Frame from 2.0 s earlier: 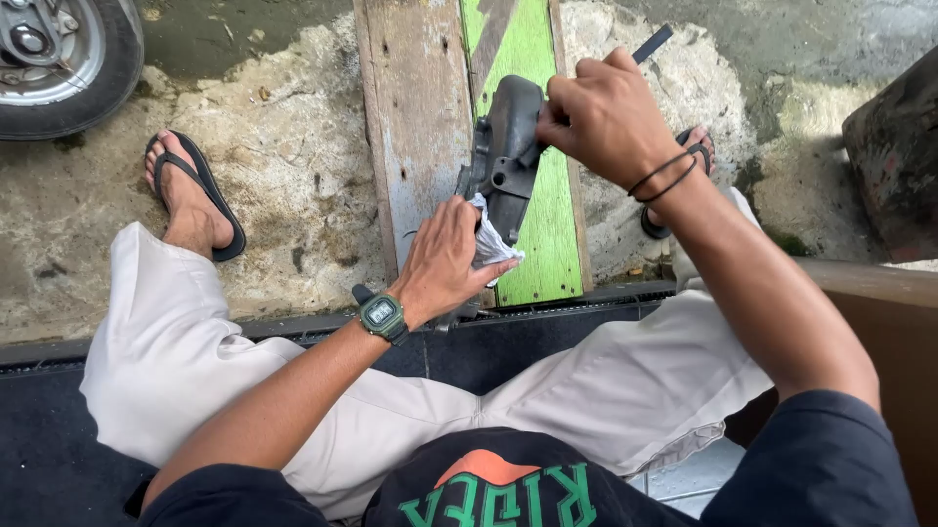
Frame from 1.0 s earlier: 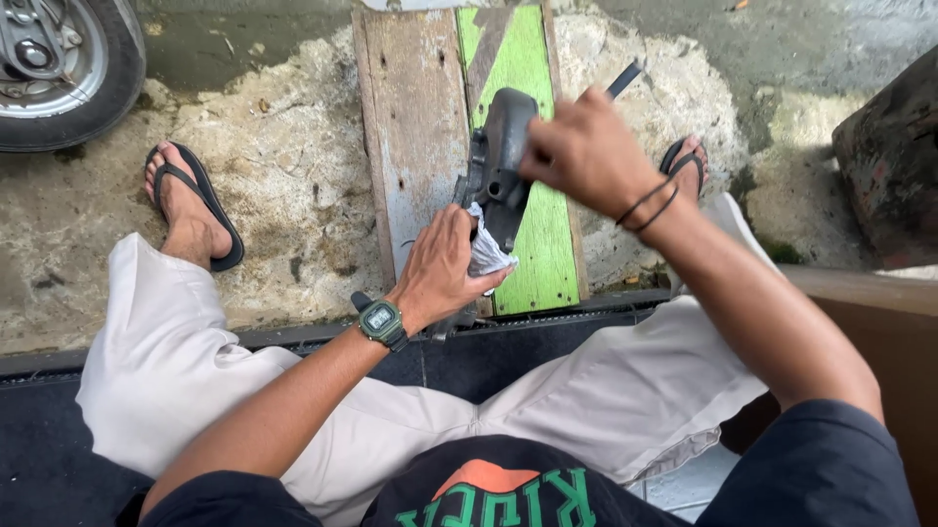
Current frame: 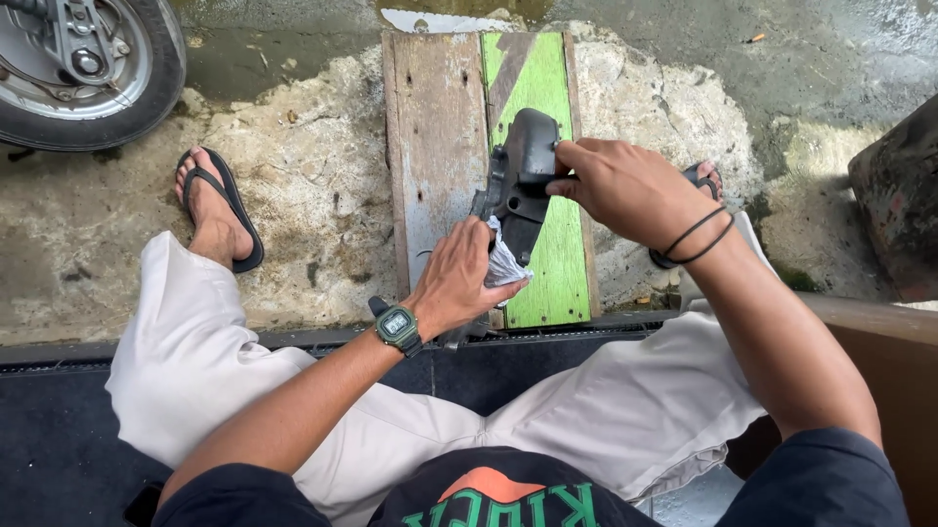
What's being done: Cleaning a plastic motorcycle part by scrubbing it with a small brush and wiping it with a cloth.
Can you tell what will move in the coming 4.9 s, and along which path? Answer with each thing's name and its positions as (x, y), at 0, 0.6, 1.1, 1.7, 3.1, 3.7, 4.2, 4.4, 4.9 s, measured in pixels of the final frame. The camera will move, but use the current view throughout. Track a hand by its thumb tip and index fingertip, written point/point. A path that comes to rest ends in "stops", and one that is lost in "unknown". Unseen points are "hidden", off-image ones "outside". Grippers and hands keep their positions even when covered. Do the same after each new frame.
small black brush: (579, 176) (594, 160) (594, 150) (592, 158) stops
right hand: (549, 181)/(569, 183) (569, 165)/(581, 171) (555, 146)/(580, 152) (556, 166)/(572, 171) (541, 165)/(569, 168) (559, 154)/(578, 157) (566, 167)/(583, 164) (562, 168)/(580, 169) (564, 159)/(583, 161)

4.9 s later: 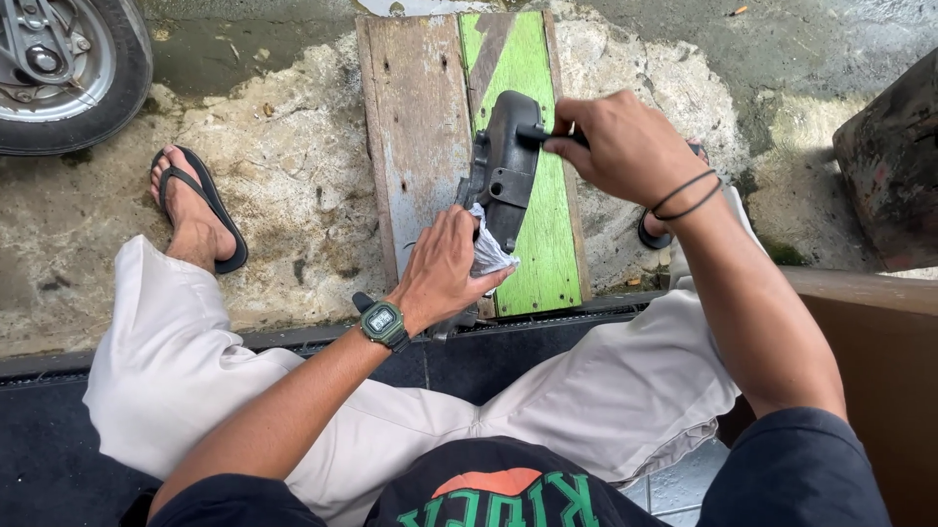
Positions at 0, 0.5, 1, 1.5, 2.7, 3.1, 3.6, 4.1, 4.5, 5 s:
small black brush: (580, 139) (580, 142) (575, 153) (584, 136) (581, 138) (573, 164) (564, 156) (568, 133) (569, 123) (589, 141)
right hand: (545, 143)/(566, 144) (538, 149)/(556, 154) (543, 162)/(553, 169) (572, 141)/(569, 131) (569, 151)/(568, 141) (557, 171)/(555, 164) (541, 156)/(540, 146) (536, 133)/(553, 141) (544, 123)/(554, 117) (576, 150)/(572, 141)

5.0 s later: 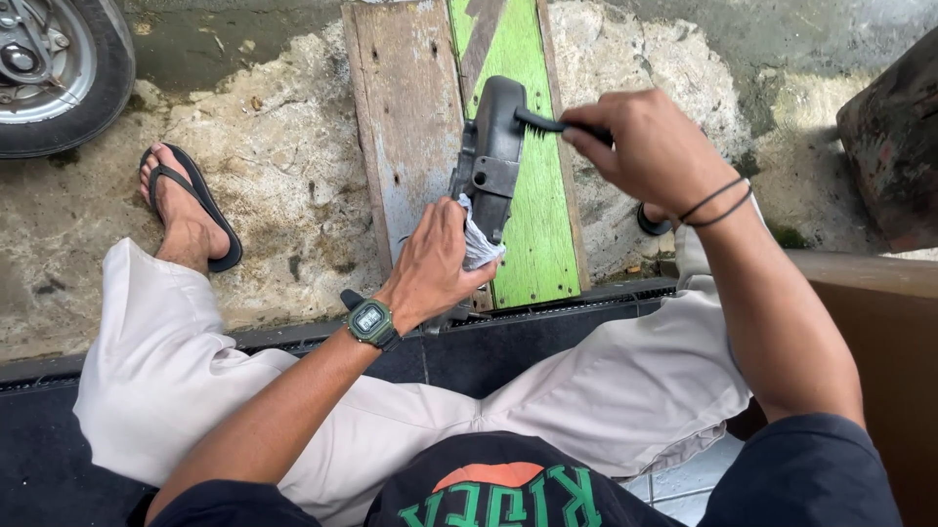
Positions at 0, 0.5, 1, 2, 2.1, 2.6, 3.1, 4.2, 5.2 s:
small black brush: (580, 129) (531, 189) (524, 199) (569, 184) (598, 157) (579, 159) (586, 149) (567, 171) (559, 127)
white cloth: (478, 242) (476, 241) (467, 240) (456, 232) stops
left hand: (495, 261)/(464, 229) (491, 263)/(463, 228) (481, 262)/(457, 227) (467, 257)/(452, 214) (468, 255)/(451, 213) (484, 242)/(456, 212) (484, 256)/(447, 212) (481, 256)/(447, 209) (475, 256)/(445, 215)
right hand: (567, 138)/(564, 129) (504, 222)/(518, 198) (498, 219)/(503, 200) (567, 196)/(557, 188) (598, 176)/(589, 158) (597, 174)/(578, 151) (610, 166)/(592, 159) (578, 178)/(568, 161) (563, 123)/(565, 123)

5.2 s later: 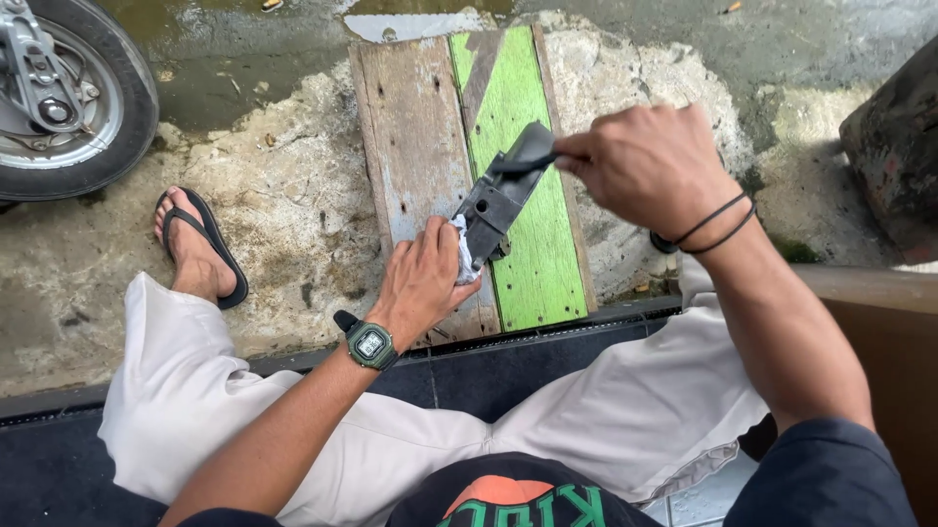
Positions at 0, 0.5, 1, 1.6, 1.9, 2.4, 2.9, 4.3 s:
small black brush: (557, 155) (561, 122) (565, 110) (569, 106) (570, 111) (556, 188) (559, 209) (568, 195)
right hand: (559, 152)/(563, 151) (559, 126)/(564, 109) (552, 92)/(590, 117) (559, 89)/(590, 114) (562, 93)/(596, 123) (555, 184)/(588, 210) (556, 205)/(576, 229) (563, 197)/(572, 207)

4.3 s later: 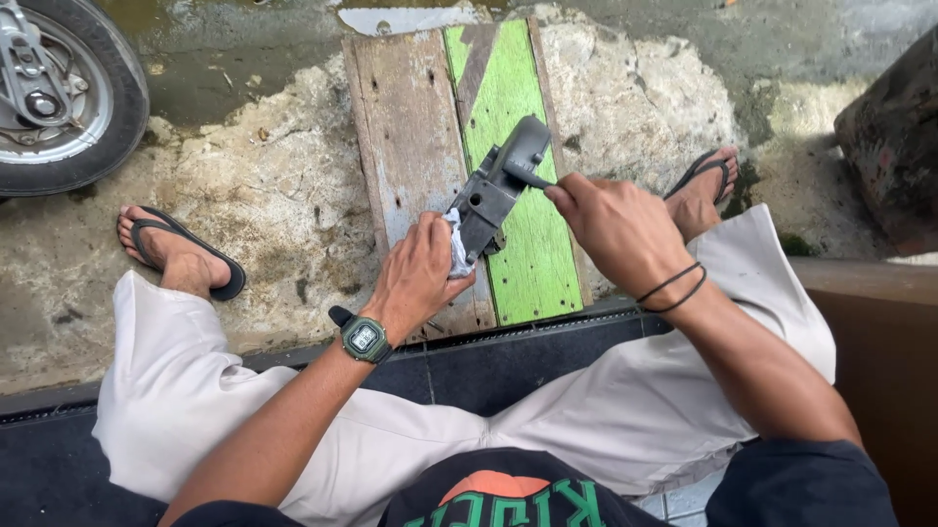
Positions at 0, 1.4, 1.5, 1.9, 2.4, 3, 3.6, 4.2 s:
small black brush: (561, 192) (543, 220) (533, 214) (561, 202) (574, 175) (568, 173) (549, 198) (570, 172)
right hand: (557, 193)/(565, 204) (547, 229)/(550, 228) (533, 220)/(532, 219) (554, 212)/(555, 199) (572, 175)/(571, 176) (557, 186)/(562, 198) (546, 196)/(545, 199) (572, 174)/(574, 176)

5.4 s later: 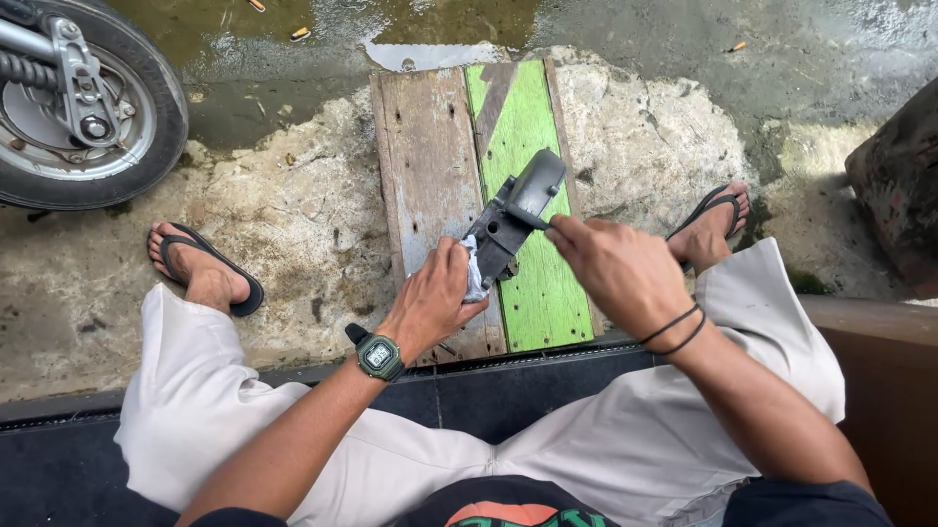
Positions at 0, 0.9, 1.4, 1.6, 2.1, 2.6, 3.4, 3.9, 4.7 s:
small black brush: (560, 233) (583, 205) (586, 207) (570, 230) (571, 222) (571, 221) (580, 215) (578, 221) (583, 210)
right hand: (553, 234)/(555, 231) (580, 209)/(584, 205) (587, 213)/(591, 214) (573, 234)/(576, 238) (569, 225)/(569, 227) (565, 224)/(565, 229) (584, 223)/(585, 222) (574, 224)/(576, 226) (575, 214)/(581, 216)

